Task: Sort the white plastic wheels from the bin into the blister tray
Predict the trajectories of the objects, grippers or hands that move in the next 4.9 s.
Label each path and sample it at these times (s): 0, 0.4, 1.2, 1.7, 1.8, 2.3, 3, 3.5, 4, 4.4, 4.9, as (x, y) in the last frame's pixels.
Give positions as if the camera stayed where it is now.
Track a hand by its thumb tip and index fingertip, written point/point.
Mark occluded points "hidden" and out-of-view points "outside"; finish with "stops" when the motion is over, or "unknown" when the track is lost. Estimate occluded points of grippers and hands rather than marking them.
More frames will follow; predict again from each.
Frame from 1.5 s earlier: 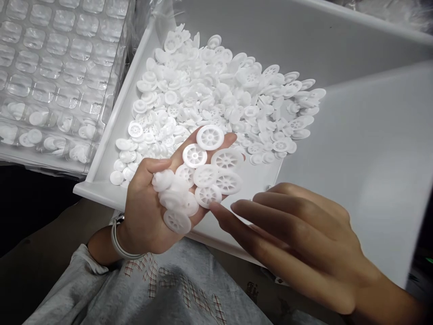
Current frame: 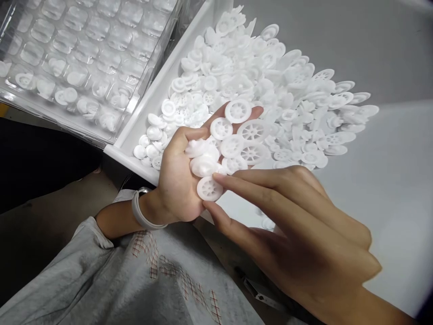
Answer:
handful of white plastic wheels: (225, 147) (225, 148) (227, 148) (223, 141) (225, 143) (224, 140) (228, 147) (229, 148) (233, 153) (236, 158) (237, 162)
white plastic spoked wheel: (210, 188) (207, 189) (205, 190) (279, 204) (274, 207) hidden hidden hidden hidden hidden hidden
white plastic spoked wheel: hidden hidden hidden hidden hidden hidden (194, 152) (195, 151) (214, 135) (308, 127) (311, 134)
white plastic spoked wheel: hidden hidden hidden hidden hidden hidden (208, 158) (209, 158) (207, 161) (206, 164) (206, 167)
white plastic spoked wheel: hidden hidden hidden hidden hidden hidden (216, 175) (217, 176) (216, 180) (215, 183) (215, 186)
white plastic spoked wheel: (252, 153) (254, 155) (258, 154) (253, 149) (256, 152) (257, 153) (258, 154) (259, 156) (262, 163) (265, 169) (267, 175)
left hand: (214, 124)/(249, 94) (212, 125)/(241, 101) (210, 123)/(248, 93) (206, 123)/(231, 99) (209, 124)/(236, 98) (209, 124)/(251, 95) (209, 125)/(249, 83) (210, 125)/(253, 84) unknown
right hand: (210, 196)/(217, 182) (212, 202)/(219, 189) (218, 208)/(228, 196) (275, 212)/(276, 201) (269, 208)/(277, 209) (201, 181)/(217, 182) (221, 216)/(209, 205) (220, 217)/(206, 205) (235, 126)/(219, 136) (324, 113)/(319, 113) (322, 121)/(327, 120)

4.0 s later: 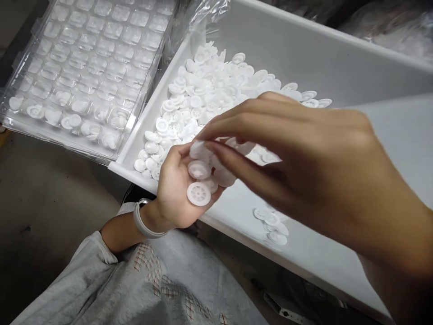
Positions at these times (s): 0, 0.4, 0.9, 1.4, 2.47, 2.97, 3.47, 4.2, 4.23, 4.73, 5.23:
handful of white plastic wheels: (219, 162) (222, 166) (223, 169) (221, 165) (221, 155) (221, 157) (221, 158) (218, 155) (218, 155) (219, 145) (221, 160)
white plastic spoked wheel: (200, 150) (272, 138) (274, 144) hidden hidden hidden hidden hidden hidden hidden hidden
white plastic spoked wheel: (199, 170) (199, 173) (198, 176) (198, 169) (193, 171) (193, 173) (193, 175) (187, 171) (187, 172) (194, 156) (310, 155)
white plastic spoked wheel: (244, 169) (246, 174) (249, 179) (245, 172) hidden hidden (249, 166) (243, 163) (243, 162) (242, 166) (242, 168)
right hand: (214, 143)/(204, 150) (280, 127)/(276, 128) (280, 133)/(282, 133) unknown

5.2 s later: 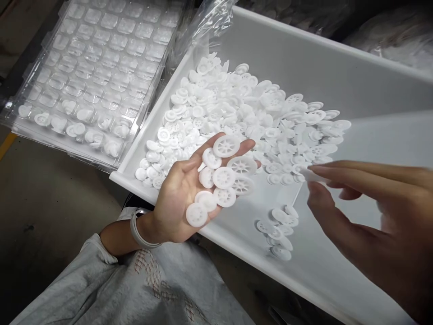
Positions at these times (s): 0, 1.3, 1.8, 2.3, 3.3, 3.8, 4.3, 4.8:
white plastic spoked wheel: (206, 200) (203, 208) (200, 199) (198, 198) (194, 196) (195, 195) (195, 194) (278, 217)
white plastic spoked wheel: (242, 186) (252, 191) hidden hidden (250, 191) (249, 188) stops
left hand: (202, 154)/(227, 133) (219, 173)/(234, 133) (207, 168)/(224, 135) unknown
right hand: (298, 195)/(283, 174) (236, 229)/(223, 215) (225, 209)/(203, 197) (210, 208)/(199, 199) (217, 219)/(201, 218) (189, 246)/(185, 225) (255, 258)/(252, 236) (288, 210)/(292, 209)

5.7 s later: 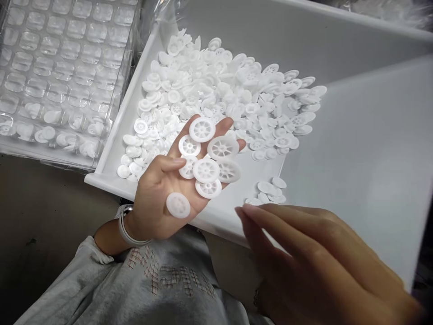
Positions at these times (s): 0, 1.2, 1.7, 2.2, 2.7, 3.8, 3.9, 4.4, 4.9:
handful of white plastic wheels: (204, 167) (207, 168) (207, 169) (209, 171) stops
white plastic spoked wheel: (227, 171) (231, 179) (232, 179) (236, 180) (244, 177) stops
left hand: (188, 154)/(200, 112) (210, 171)/(209, 110) (211, 171)/(207, 114) (211, 173)/(206, 116) (214, 171)/(212, 117) (213, 168)/(209, 119) (213, 169)/(209, 119) (210, 170)/(215, 118) (215, 171)/(212, 121)

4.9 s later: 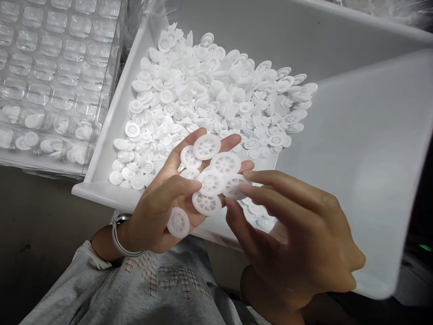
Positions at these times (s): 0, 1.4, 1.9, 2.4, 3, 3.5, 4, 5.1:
handful of white plastic wheels: (206, 179) (226, 179) (208, 192) (201, 175) (200, 173) (194, 178) (270, 207) (242, 200)
white plastic spoked wheel: (236, 186) (243, 207) (358, 88) hidden hidden hidden hidden hidden
left hand: (209, 181)/(205, 125) (219, 175)/(232, 131) (214, 179)/(191, 134) (203, 171)/(203, 129) (193, 162)/(199, 121) (172, 164)/(192, 120) unknown
right hand: (225, 194)/(234, 177) (225, 223)/(216, 210) unknown

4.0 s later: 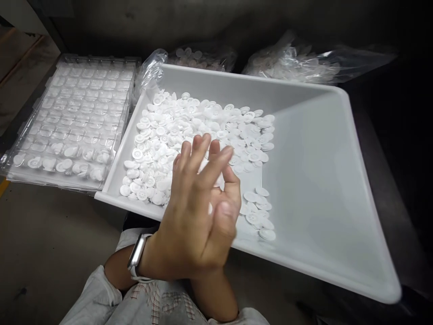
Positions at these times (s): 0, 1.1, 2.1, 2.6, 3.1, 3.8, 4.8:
handful of white plastic wheels: (215, 185) (212, 192) (198, 188) (181, 183) (199, 186) (180, 195) (173, 184)
left hand: (221, 196)/(229, 146) (195, 198)/(187, 164) (179, 169)/(187, 157) (175, 167)/(172, 162) (196, 170)/(195, 157) (173, 175)/(184, 158) (167, 166)/(182, 149)
right hand: (227, 168)/(210, 130) (236, 174)/(224, 164) (206, 174)/(214, 173) (225, 174)/(237, 179) (217, 170)/(219, 169) (206, 191)/(203, 177) (193, 189)/(194, 193)

